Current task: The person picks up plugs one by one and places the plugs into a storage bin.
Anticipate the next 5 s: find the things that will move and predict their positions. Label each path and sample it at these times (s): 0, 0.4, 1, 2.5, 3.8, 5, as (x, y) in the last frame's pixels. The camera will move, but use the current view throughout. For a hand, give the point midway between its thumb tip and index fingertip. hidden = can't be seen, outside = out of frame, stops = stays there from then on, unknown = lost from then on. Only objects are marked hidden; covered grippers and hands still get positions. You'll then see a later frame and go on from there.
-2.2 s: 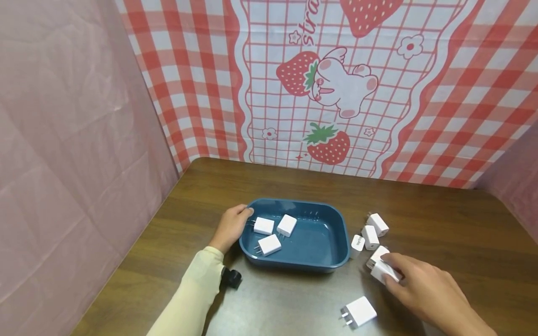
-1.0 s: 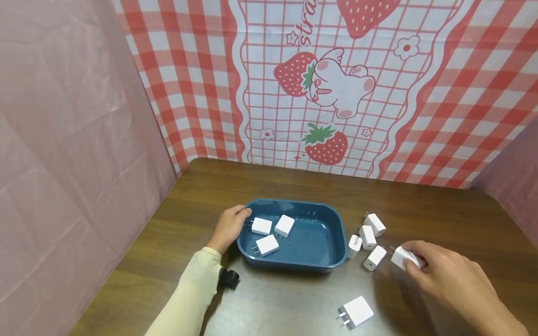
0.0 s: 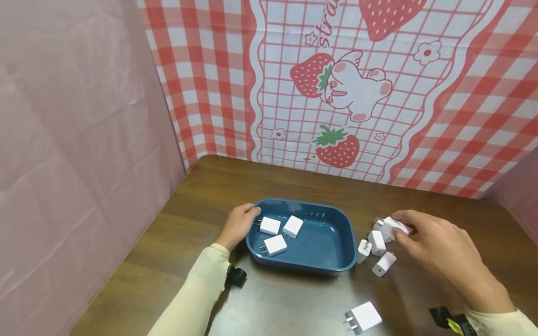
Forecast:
white plug adapter: (395, 227) (372, 224) (334, 220) (319, 227) stops
right hand: (396, 224) (374, 222) (335, 218) (318, 213) (376, 226) (383, 257)

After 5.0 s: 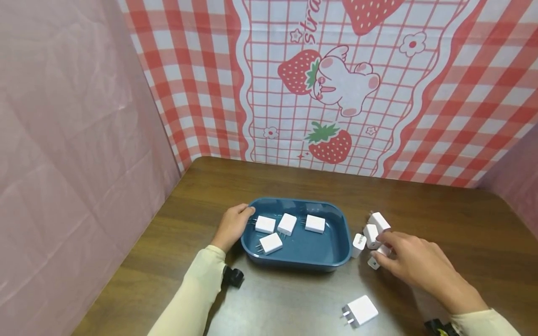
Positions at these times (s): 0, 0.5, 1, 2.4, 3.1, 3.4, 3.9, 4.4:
white plug adapter: (378, 257) (379, 256) (381, 257) (402, 247) (369, 247) (360, 241) (339, 239) (318, 240)
right hand: (377, 250) (377, 254) (380, 255) (403, 242) (372, 241) (361, 235) (341, 233) (318, 234)

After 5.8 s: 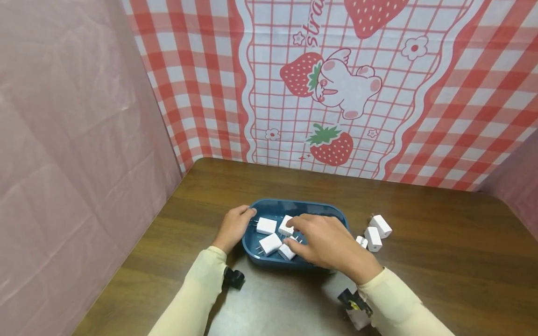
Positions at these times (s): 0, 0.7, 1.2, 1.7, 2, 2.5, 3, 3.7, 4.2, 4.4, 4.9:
white plug adapter: (360, 319) (360, 319) (360, 319) (360, 319) (360, 319) (360, 311) (361, 314) (361, 315) (364, 307) (366, 306) (370, 289)
right hand: (291, 234) (330, 225) (347, 244) (355, 278) (352, 300) (353, 316) (357, 320) (357, 320) (359, 312) (362, 310) (367, 295)

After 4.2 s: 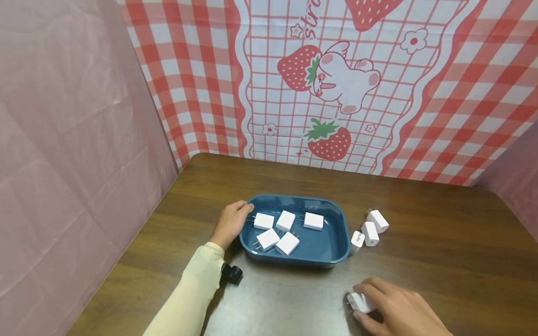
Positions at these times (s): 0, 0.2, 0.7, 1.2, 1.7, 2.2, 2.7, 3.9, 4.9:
white plug adapter: (361, 301) (363, 300) (368, 284) (365, 268) (362, 244) (343, 237) (329, 229) (304, 223) (300, 232)
right hand: (356, 306) (358, 304) (364, 289) (364, 268) (358, 247) (339, 238) (325, 232) (301, 224) (317, 210)

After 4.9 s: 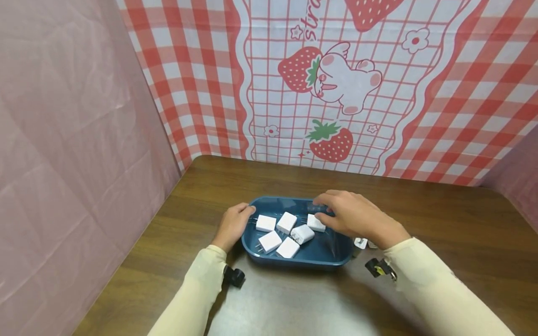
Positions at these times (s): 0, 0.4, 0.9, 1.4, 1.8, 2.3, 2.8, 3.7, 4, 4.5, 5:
white plug adapter: (381, 220) (381, 220) (381, 220) (381, 220) (379, 220) (380, 219) (380, 211) (356, 204) (342, 209) (327, 228) (314, 244)
right hand: (319, 212) (343, 209) (370, 214) (384, 216) (380, 218) (378, 219) (379, 212) (354, 205) (340, 210) (322, 228) (312, 242)

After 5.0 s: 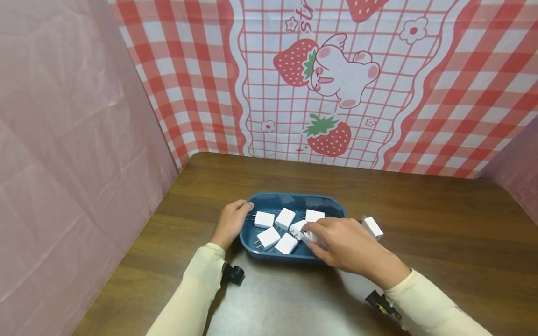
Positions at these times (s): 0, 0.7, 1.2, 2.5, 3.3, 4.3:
white plug adapter: (312, 239) (308, 250) stops
white plug adapter: (359, 237) (359, 237) hidden (365, 236) (363, 237) (368, 243)
right hand: (310, 238) (306, 241) (330, 224) (366, 233) (361, 233) (368, 237)

